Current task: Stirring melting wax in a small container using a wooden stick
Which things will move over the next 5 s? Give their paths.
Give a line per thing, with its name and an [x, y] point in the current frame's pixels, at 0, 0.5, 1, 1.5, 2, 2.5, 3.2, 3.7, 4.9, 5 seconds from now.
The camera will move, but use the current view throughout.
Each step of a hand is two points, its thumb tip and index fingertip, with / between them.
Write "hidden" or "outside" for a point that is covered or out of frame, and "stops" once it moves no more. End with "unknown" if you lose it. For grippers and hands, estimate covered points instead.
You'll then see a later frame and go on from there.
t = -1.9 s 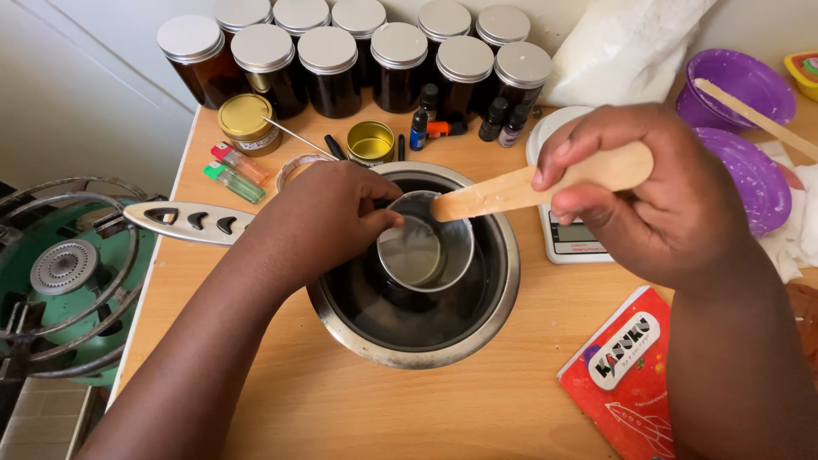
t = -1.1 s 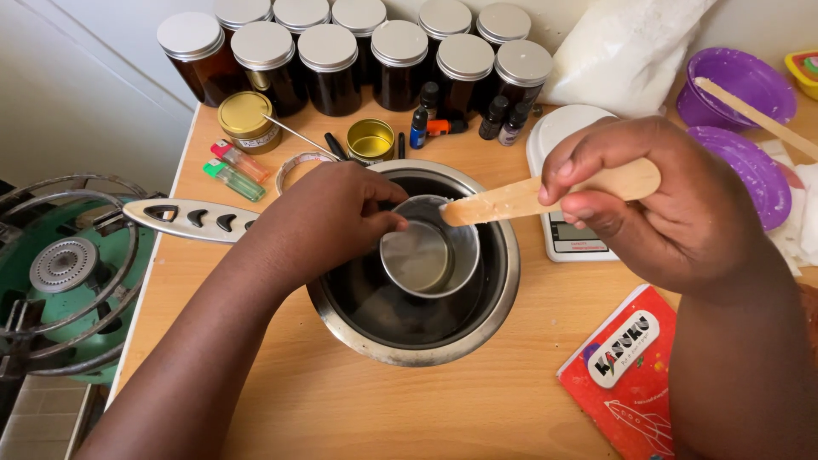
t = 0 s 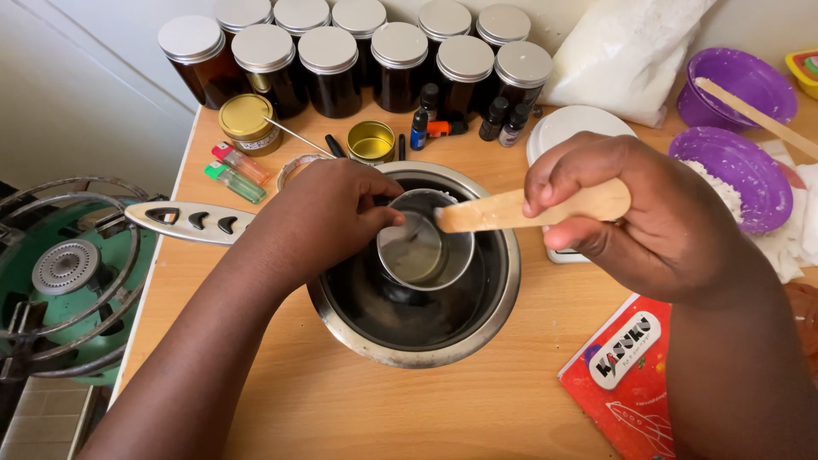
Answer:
wooden stirring stick: [532, 208] [515, 209] [461, 231] [476, 222] [464, 208] [475, 214] [469, 215] [482, 210] [537, 160] [566, 147]
left hand: [401, 217]/[401, 202] [399, 215]/[401, 208] [402, 219]/[404, 197] [401, 220]/[403, 198] [401, 219]/[404, 204] [401, 219]/[404, 199] [401, 220]/[404, 201] [402, 222]/[401, 209] [398, 221]/[372, 225] [395, 219]/[365, 222]
right hand: [554, 233]/[557, 198] [557, 222]/[541, 221] [463, 249]/[465, 231] [485, 212]/[466, 209] [480, 210]/[483, 201] [488, 201]/[477, 202] [485, 200]/[467, 181] [489, 189]/[473, 186] [572, 115]/[569, 111] [609, 88]/[613, 89]

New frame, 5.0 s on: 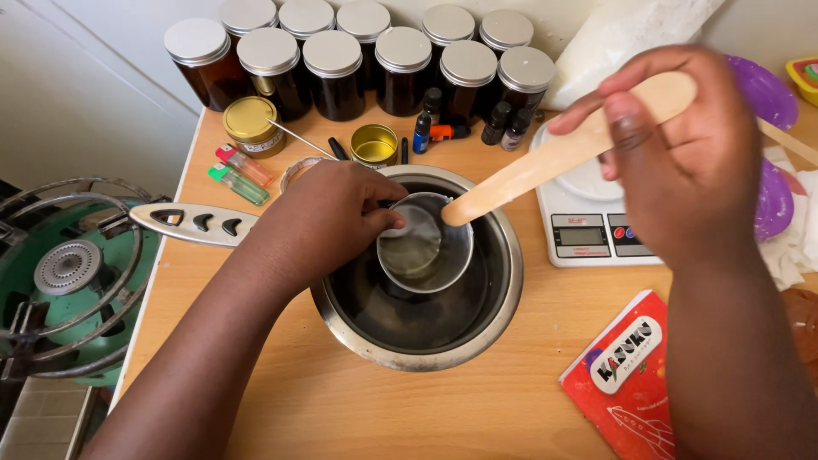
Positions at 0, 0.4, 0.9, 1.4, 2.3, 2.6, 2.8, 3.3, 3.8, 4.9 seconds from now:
wooden stirring stick: [569, 151] [499, 204] [512, 180] [623, 138] [516, 222] [533, 218] [502, 208] [467, 227] [485, 233] [489, 232]
small metal wax melting cup: [424, 243] [425, 242] [425, 244] [425, 244] [425, 240] [425, 239] [425, 240] [426, 243] [423, 246] [427, 263]
left hand: [397, 221]/[367, 224] [401, 216]/[398, 213] [397, 220]/[401, 214] [400, 219]/[401, 208] [399, 218]/[384, 222] [397, 217]/[376, 223] [399, 217]/[398, 208] [400, 221]/[403, 202] [399, 228]/[398, 210] [398, 246]/[410, 221]
right hand: [612, 93]/[616, 94] [528, 206]/[528, 186] [544, 155]/[531, 145] [695, 99]/[701, 75] [564, 239]/[527, 233] [556, 229]/[527, 214] [521, 201]/[500, 183] [481, 219]/[455, 209] [487, 213]/[464, 201] [491, 204]/[468, 194]

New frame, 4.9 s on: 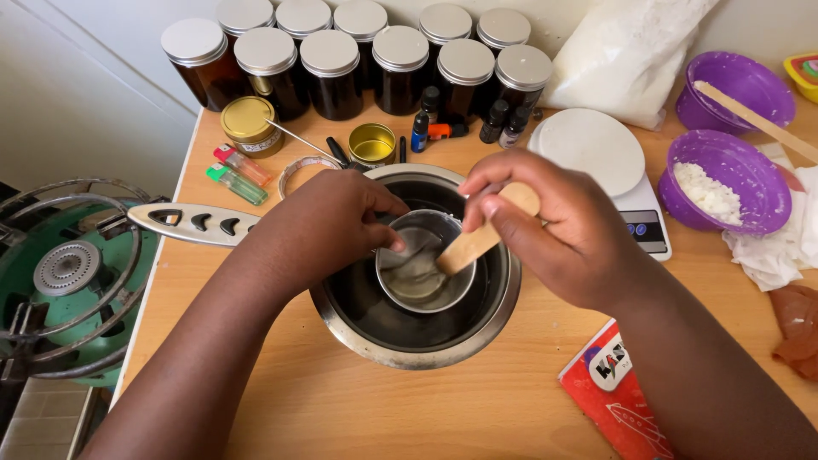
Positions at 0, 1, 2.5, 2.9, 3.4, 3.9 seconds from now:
wooden stirring stick: [487, 230] [484, 227] [474, 223] [483, 203] [452, 212] [451, 212]
right hand: [489, 202]/[466, 192] [487, 198]/[466, 190] [486, 193]/[451, 160] [479, 148]/[448, 138] [445, 167]/[423, 156] [448, 179]/[431, 160]

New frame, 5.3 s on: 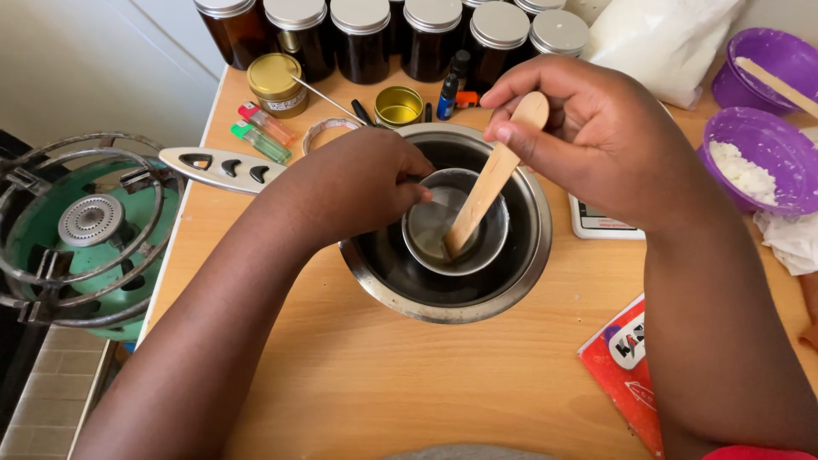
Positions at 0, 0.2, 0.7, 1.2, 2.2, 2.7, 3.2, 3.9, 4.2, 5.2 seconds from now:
wooden stirring stick: [496, 175] [493, 179] [499, 172] [494, 173] [482, 166] [495, 177] [491, 166] [500, 174] [497, 173] [488, 183]
small metal wax melting cup: [455, 222] [459, 223] [465, 215] [465, 207] [465, 212] [457, 222] [460, 224] [454, 238] [455, 237] [456, 222]
left hand: [421, 195]/[404, 207] [428, 191]/[392, 202] [425, 191]/[429, 202] [427, 182]/[411, 196] [428, 183]/[418, 198] [422, 190]/[408, 202] [421, 191]/[404, 203] [418, 197]/[414, 208] [421, 194]/[416, 208] [419, 186]/[415, 199]
right hand: [493, 127]/[487, 111] [495, 147]/[490, 113] [489, 161]/[480, 101] [486, 164]/[476, 121] [497, 147]/[466, 88] [509, 146]/[463, 90] [513, 130]/[476, 80] [511, 137]/[466, 85] [507, 140]/[465, 85] [503, 155]/[460, 93]

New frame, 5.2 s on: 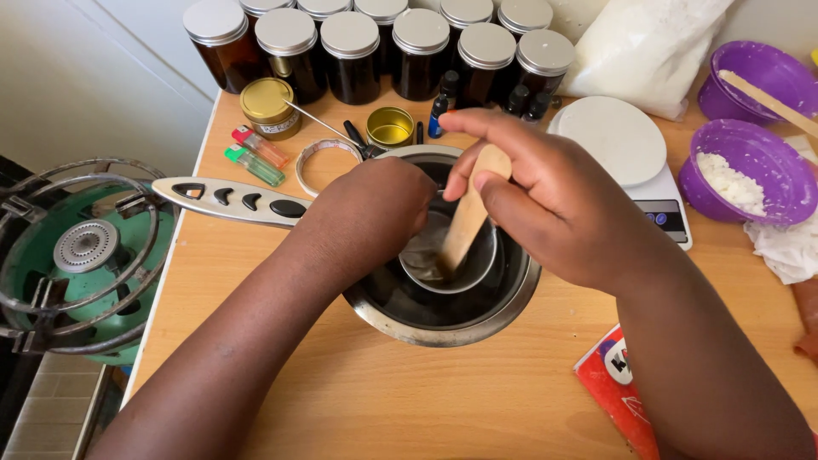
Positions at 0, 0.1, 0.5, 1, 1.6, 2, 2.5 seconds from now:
wooden stirring stick: [473, 210] [478, 198] [464, 207] [466, 194] [465, 199] [480, 192] [483, 193]
left hand: [409, 207]/[406, 219] [405, 210]/[408, 222] [403, 210]/[406, 221] [404, 234]/[407, 222] [399, 215]/[408, 221] [395, 209]/[400, 223] [393, 211]/[400, 223]
right hand: [486, 183]/[442, 123] [489, 167]/[447, 111] [472, 179]/[434, 127] [483, 160]/[445, 117] [485, 169]/[447, 132] [491, 148]/[456, 118] [495, 146]/[462, 119]

